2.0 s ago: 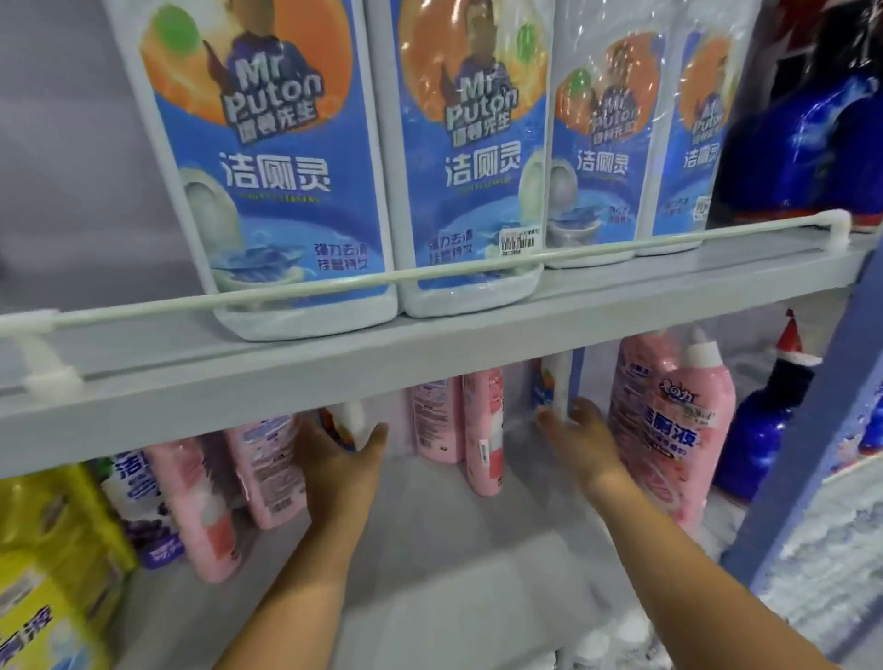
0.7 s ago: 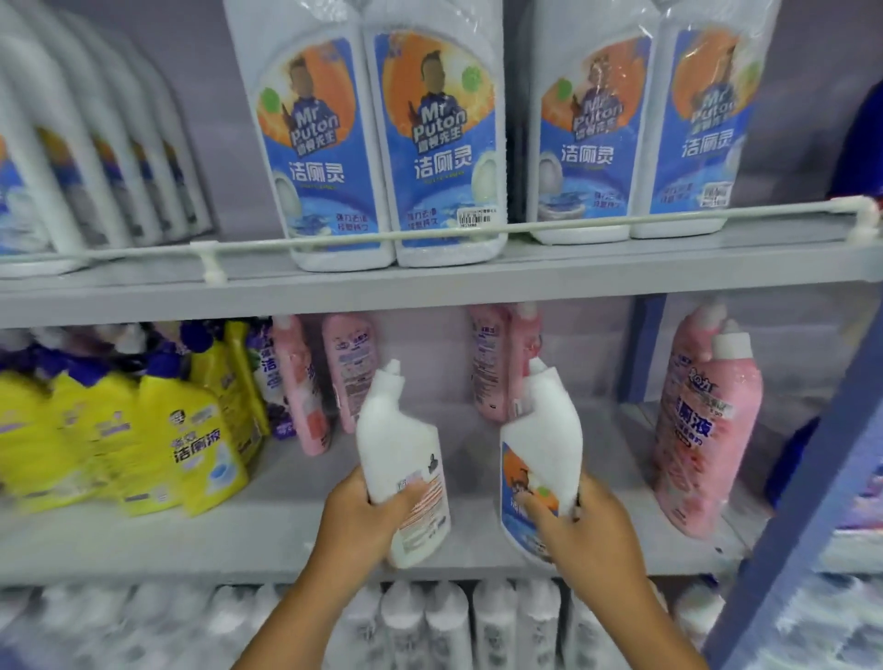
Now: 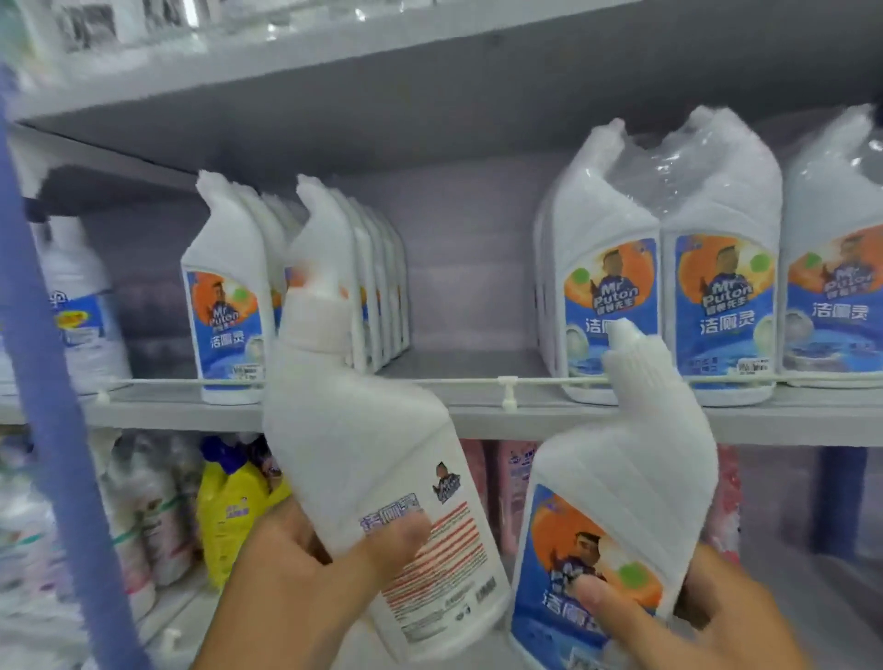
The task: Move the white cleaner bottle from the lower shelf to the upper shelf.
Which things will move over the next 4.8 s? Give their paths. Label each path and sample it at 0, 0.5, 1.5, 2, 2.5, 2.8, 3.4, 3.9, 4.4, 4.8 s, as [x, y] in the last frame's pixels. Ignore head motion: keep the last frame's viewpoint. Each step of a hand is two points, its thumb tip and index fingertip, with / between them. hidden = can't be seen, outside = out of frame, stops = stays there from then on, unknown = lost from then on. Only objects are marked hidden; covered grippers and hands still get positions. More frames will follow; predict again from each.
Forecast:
white angled-neck cleaner bottle: [386, 483] [333, 202] [385, 289] [397, 289] [403, 291] [363, 293] [312, 297] [306, 302] stops
white angled-neck cleaner bottle: [614, 511] [474, 195] [473, 289] [478, 290] [484, 289] [482, 290] [470, 292] [446, 293] [453, 292] [455, 282]
white angled-neck cleaner bottle: [228, 297] [228, 297] [228, 297] [228, 297] [228, 297] [228, 297] [228, 297] [228, 297] [240, 310] [239, 311]
left hand: [455, 539]/[417, 493] [364, 220]/[355, 219] [380, 190]/[387, 198] [393, 185]/[406, 197] [447, 171]/[407, 177] [398, 162]/[371, 184] [337, 173]/[309, 192] [239, 200]/[175, 137] [191, 262]/[242, 291] [193, 235]/[247, 275]
right hand: [566, 618]/[580, 541] [441, 230]/[460, 230] [456, 252]/[488, 235] [454, 208]/[481, 201] [454, 208]/[469, 192] [456, 210]/[485, 207] [451, 217]/[461, 215] [425, 222]/[433, 229] [389, 228]/[458, 218] [352, 222]/[322, 260]

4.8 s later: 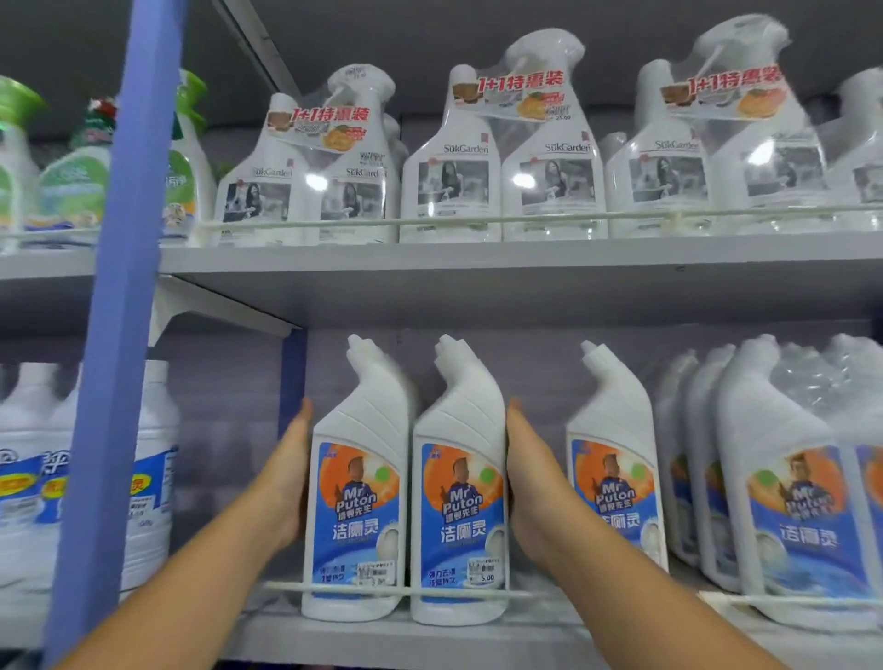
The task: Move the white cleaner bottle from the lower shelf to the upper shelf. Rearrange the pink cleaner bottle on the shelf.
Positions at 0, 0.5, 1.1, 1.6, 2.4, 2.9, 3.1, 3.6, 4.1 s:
white angled-neck cleaner bottle: [459, 490] [443, 490] [443, 489] [438, 488] [442, 481] [442, 481] [442, 481] [442, 481] hidden
white angled-neck cleaner bottle: [615, 463] [615, 463] [615, 463] [615, 463] [607, 475] [539, 481] [540, 478] [541, 465] [541, 465]
white angled-neck cleaner bottle: [356, 488] [333, 487] [333, 487] [335, 487] [339, 487] [343, 482] [344, 480] [362, 478] hidden
left hand: [317, 397]/[375, 446] [342, 410]/[372, 450] [341, 425]/[370, 460] [326, 415]/[365, 450] [350, 469]/[341, 445] [341, 480]/[331, 464] [345, 480]/[332, 463] outside outside
right hand: [502, 398]/[454, 431] [461, 394]/[431, 433] [473, 406]/[439, 445] [468, 412]/[434, 446] [583, 462]/[600, 467] [531, 474]/[529, 473] [533, 481]/[535, 475] outside outside

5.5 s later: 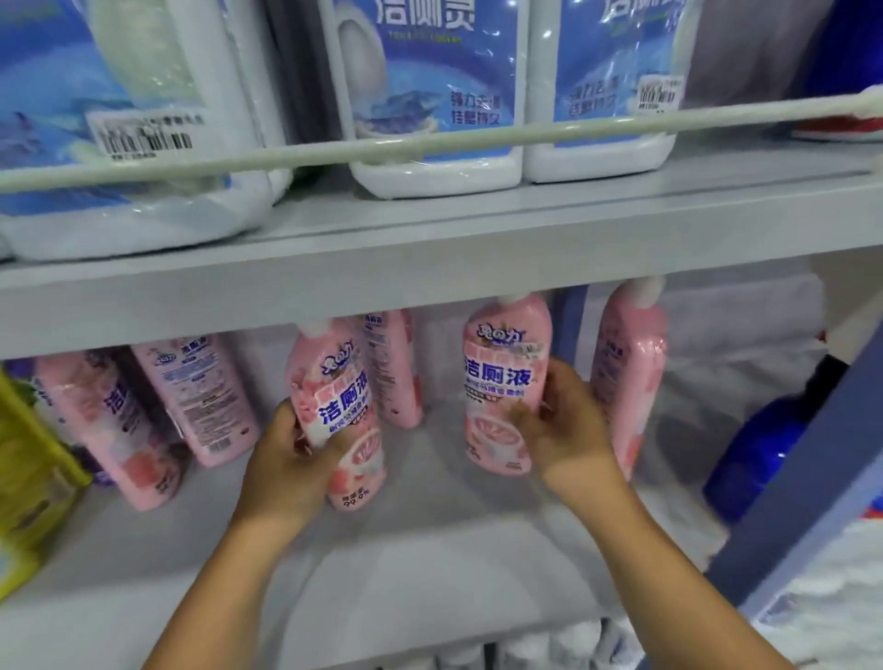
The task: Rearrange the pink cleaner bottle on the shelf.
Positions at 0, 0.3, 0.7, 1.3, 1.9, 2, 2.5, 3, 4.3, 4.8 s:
pink cleaner bottle: [338, 412] [328, 414] [300, 418] [268, 425] [287, 420] [287, 420] [303, 414] [324, 411] [393, 387] [409, 365]
pink cleaner bottle: [395, 366] [395, 366] [395, 366] [419, 343] [413, 371] [413, 368] [427, 360] [427, 360] [460, 358] [452, 341]
pink cleaner bottle: [504, 384] [508, 360] [508, 346] [509, 346] [509, 346] [509, 346] [512, 336] [521, 321] [523, 332] [524, 332]
left hand: [366, 432]/[338, 408] [361, 444]/[345, 412] [342, 448]/[344, 408] [323, 451]/[323, 413] [332, 443]/[330, 404] [333, 443]/[332, 404] [333, 440]/[333, 403] [354, 439]/[343, 400] [390, 403]/[373, 367] [396, 371]/[385, 345]
right hand: [510, 412]/[515, 372] [515, 365]/[516, 332] [515, 366]/[519, 347] [396, 371]/[435, 364] [391, 391]/[431, 326] [383, 385]/[438, 339] [484, 368]/[567, 349] [485, 368]/[545, 343] [443, 377]/[471, 349] [504, 360]/[540, 338]

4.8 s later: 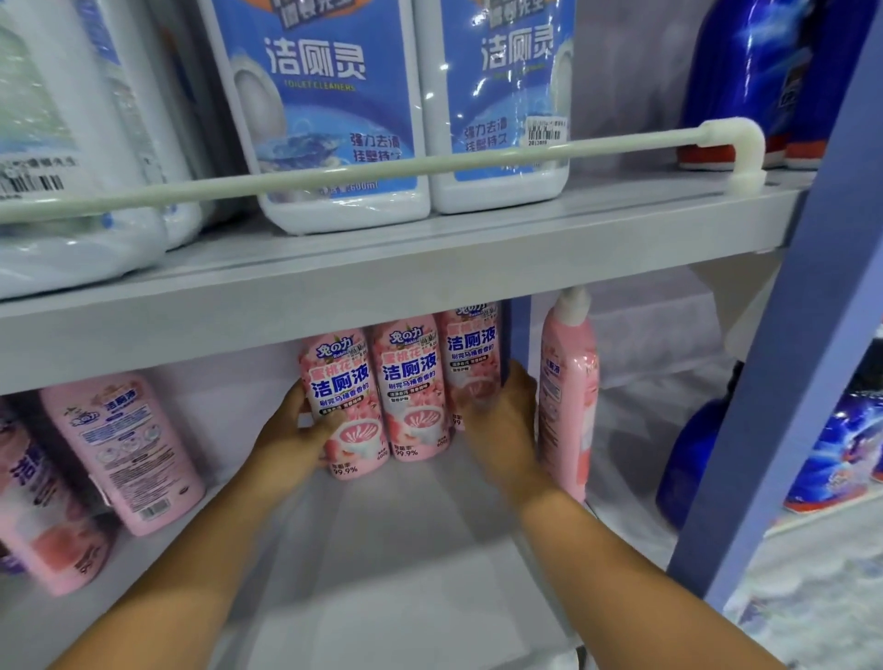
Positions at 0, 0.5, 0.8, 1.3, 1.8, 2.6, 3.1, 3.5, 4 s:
pink cleaner bottle: [345, 401] [345, 394] [345, 390] [346, 383] [349, 370] stops
pink cleaner bottle: [472, 359] [473, 359] [472, 358] [471, 355] [424, 354] stops
pink cleaner bottle: [568, 397] [568, 397] [568, 397] [568, 397] [568, 397] [448, 411] [414, 432] [441, 417] [495, 375]
pink cleaner bottle: [127, 450] [127, 450] [127, 450] [127, 450] [127, 450] [167, 425] [320, 434] [331, 432] [397, 394]
left hand: [346, 409]/[333, 384] [349, 417]/[317, 410] [422, 417]/[402, 432] [358, 414]/[312, 400] [224, 440]/[183, 432] [226, 450]/[150, 430] [362, 488]/[306, 427] [383, 486]/[312, 422] [405, 453]/[383, 422]
right hand: [455, 389]/[488, 364] [447, 393]/[489, 363] [457, 399]/[492, 369] [451, 399]/[497, 367] [549, 412]/[578, 390] [426, 450]/[447, 420] [403, 505]/[446, 423] [394, 491]/[451, 428] [455, 432]/[505, 396]

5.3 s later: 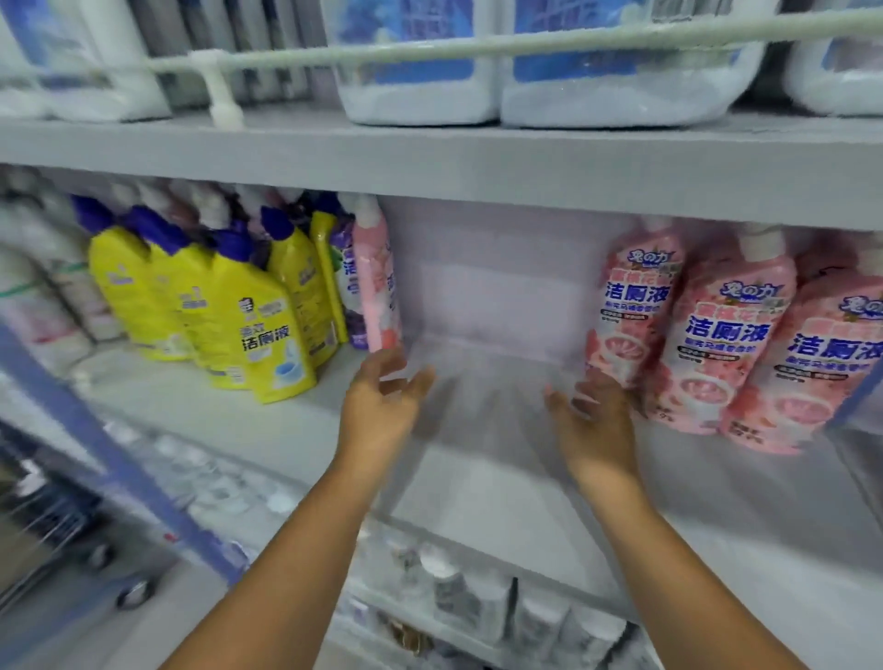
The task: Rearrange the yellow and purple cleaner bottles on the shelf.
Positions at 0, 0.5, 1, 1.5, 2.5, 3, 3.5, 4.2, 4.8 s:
yellow cleaner bottle with blue cap: [258, 325] [258, 325] [259, 322] [418, 322] [513, 319] stops
yellow cleaner bottle with blue cap: [197, 307] [197, 307] [190, 303] [271, 330] [421, 285] stops
yellow cleaner bottle with blue cap: [163, 283] [163, 283] [163, 283] [163, 283] [163, 283] [163, 283] [144, 295] [401, 345] [494, 315]
yellow cleaner bottle with blue cap: [131, 286] [131, 286] [131, 286] [131, 286] [131, 286] [131, 286] [129, 294] [311, 323] [429, 303]
left hand: [430, 365]/[407, 351] [196, 351]/[170, 333] [204, 321]/[181, 301] [280, 366]/[274, 343] [329, 360]/[330, 369] [87, 261]/[61, 253] [130, 303]/[122, 276] [317, 335]/[315, 311] [437, 313]/[427, 286]
right hand: [546, 393]/[577, 377] [305, 349]/[325, 324] [233, 346]/[276, 312] [401, 342]/[426, 320] [413, 362]/[427, 354] [118, 240]/[134, 212] [123, 301]/[162, 279] [419, 350]/[424, 333] [506, 317]/[521, 302]

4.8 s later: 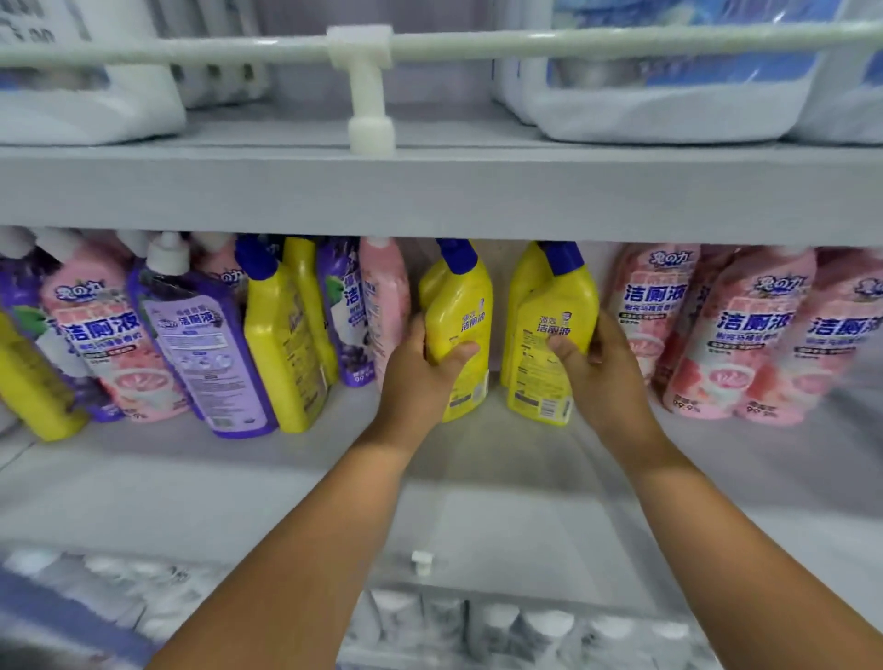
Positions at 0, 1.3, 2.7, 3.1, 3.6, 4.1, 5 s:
yellow cleaner bottle with blue cap: [552, 338] [534, 336] stops
yellow cleaner bottle with blue cap: [459, 332] [467, 307] stops
purple cleaner bottle: [204, 343] [202, 385] [455, 348] stops
yellow cleaner bottle with blue cap: [283, 343] [304, 352] [362, 326] stops
pink cleaner bottle: [110, 332] [110, 332] [110, 332] [123, 338] [77, 403] [136, 397] [615, 471]
pink cleaner bottle: [221, 265] [221, 265] [221, 265] [225, 326] [265, 336] [317, 385] [816, 494]
left hand: [477, 343]/[450, 312] [206, 363]/[176, 339] [30, 276]/[22, 249] [104, 306]/[81, 281] [60, 407]/[17, 361] [102, 453]/[92, 405] [713, 582]/[638, 493]
right hand: [551, 336]/[560, 317] [295, 291]/[283, 270] [94, 260]/[85, 257] [131, 236]/[111, 259] [173, 294]/[217, 275] [225, 425]/[250, 382] [864, 565]/[876, 505]

